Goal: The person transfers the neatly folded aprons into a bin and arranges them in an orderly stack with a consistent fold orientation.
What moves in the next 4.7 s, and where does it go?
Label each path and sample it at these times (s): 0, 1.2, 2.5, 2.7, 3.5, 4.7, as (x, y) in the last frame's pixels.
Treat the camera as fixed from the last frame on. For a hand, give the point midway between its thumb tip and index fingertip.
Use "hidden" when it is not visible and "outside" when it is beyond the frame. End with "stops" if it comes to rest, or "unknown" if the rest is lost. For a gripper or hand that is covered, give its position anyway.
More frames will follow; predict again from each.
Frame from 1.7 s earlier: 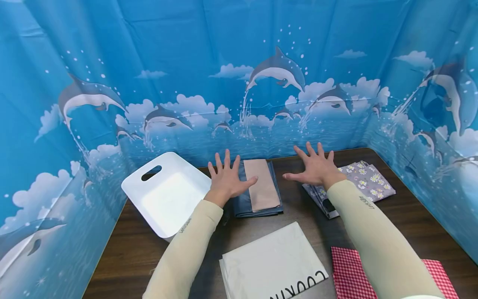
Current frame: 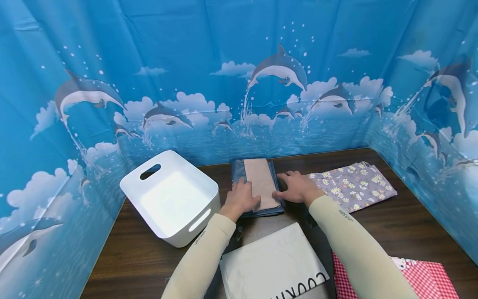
left hand: (250, 191) (246, 196) (238, 191) (238, 190) (237, 189) (234, 189)

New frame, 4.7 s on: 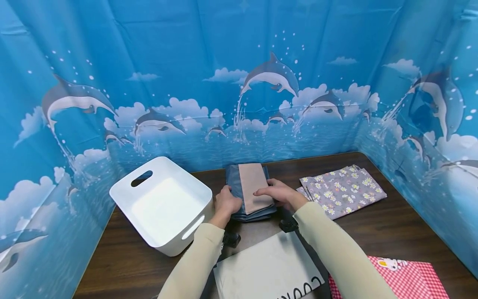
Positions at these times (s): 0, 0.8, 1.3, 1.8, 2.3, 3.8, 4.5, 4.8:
folded blue and pink apron: (251, 191) (251, 192) (251, 190) (248, 169) (232, 158) (173, 171) (164, 177) (157, 180)
left hand: (228, 194) (232, 195) (231, 190) (228, 171) (212, 166) (148, 180) (135, 189) (130, 191)
right hand: (256, 187) (258, 192) (258, 190) (258, 168) (243, 156) (187, 165) (180, 173) (177, 174)

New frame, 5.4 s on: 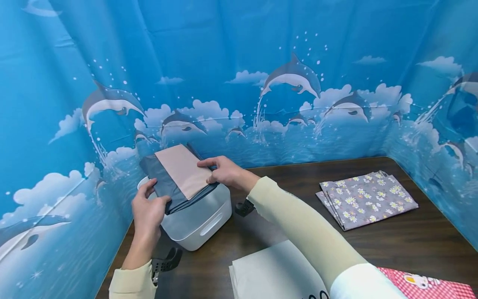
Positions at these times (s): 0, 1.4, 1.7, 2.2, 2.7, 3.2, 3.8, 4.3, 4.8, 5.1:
folded blue and pink apron: (177, 176) (174, 180) (174, 181) (176, 182) (177, 184) (178, 183) (178, 183) (178, 183) (178, 190) (186, 203)

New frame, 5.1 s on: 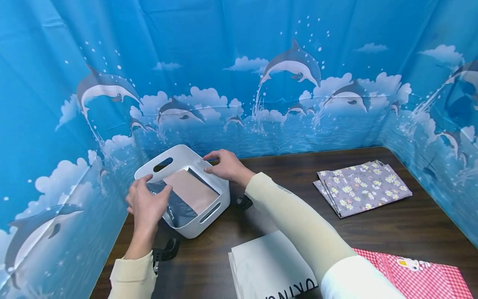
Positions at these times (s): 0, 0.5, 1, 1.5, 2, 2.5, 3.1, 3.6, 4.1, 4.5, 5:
folded purple floral apron: (362, 188) (362, 188) (362, 188) (362, 188) (362, 188) (362, 188) (362, 188) (364, 185) (352, 185) (346, 186) (342, 187)
left hand: (154, 181) (164, 180) (194, 177) (223, 178) (251, 185) (277, 187) (295, 185) (293, 184) (292, 185) (294, 185) (306, 191)
right hand: (199, 164) (205, 162) (229, 158) (266, 159) (288, 162) (311, 167) (333, 174) (339, 179) (328, 181) (323, 183) (330, 180)

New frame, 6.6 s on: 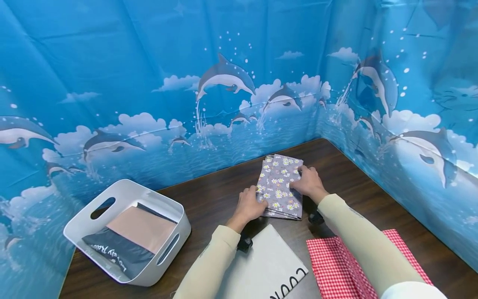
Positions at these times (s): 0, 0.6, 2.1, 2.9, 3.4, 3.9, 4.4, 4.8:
folded purple floral apron: (280, 186) (275, 186) (269, 187) stops
right hand: (290, 177) (285, 178) (276, 190) (272, 190) (272, 192) stops

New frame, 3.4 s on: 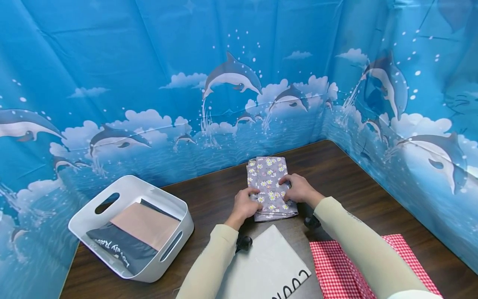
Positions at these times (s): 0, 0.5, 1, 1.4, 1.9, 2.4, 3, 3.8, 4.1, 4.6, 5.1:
folded purple floral apron: (270, 188) (270, 187) (271, 187) (271, 187) (270, 188) (269, 185) (263, 175) (254, 165) (241, 163) (218, 166) (200, 172)
left hand: (255, 199) (255, 198) (255, 197) (254, 198) (254, 198) (252, 193) (245, 183) (236, 172) (224, 173) (199, 175) (183, 182)
right hand: (276, 192) (276, 192) (277, 195) (277, 195) (277, 195) (276, 191) (270, 180) (262, 169) (251, 168) (228, 168) (214, 171)

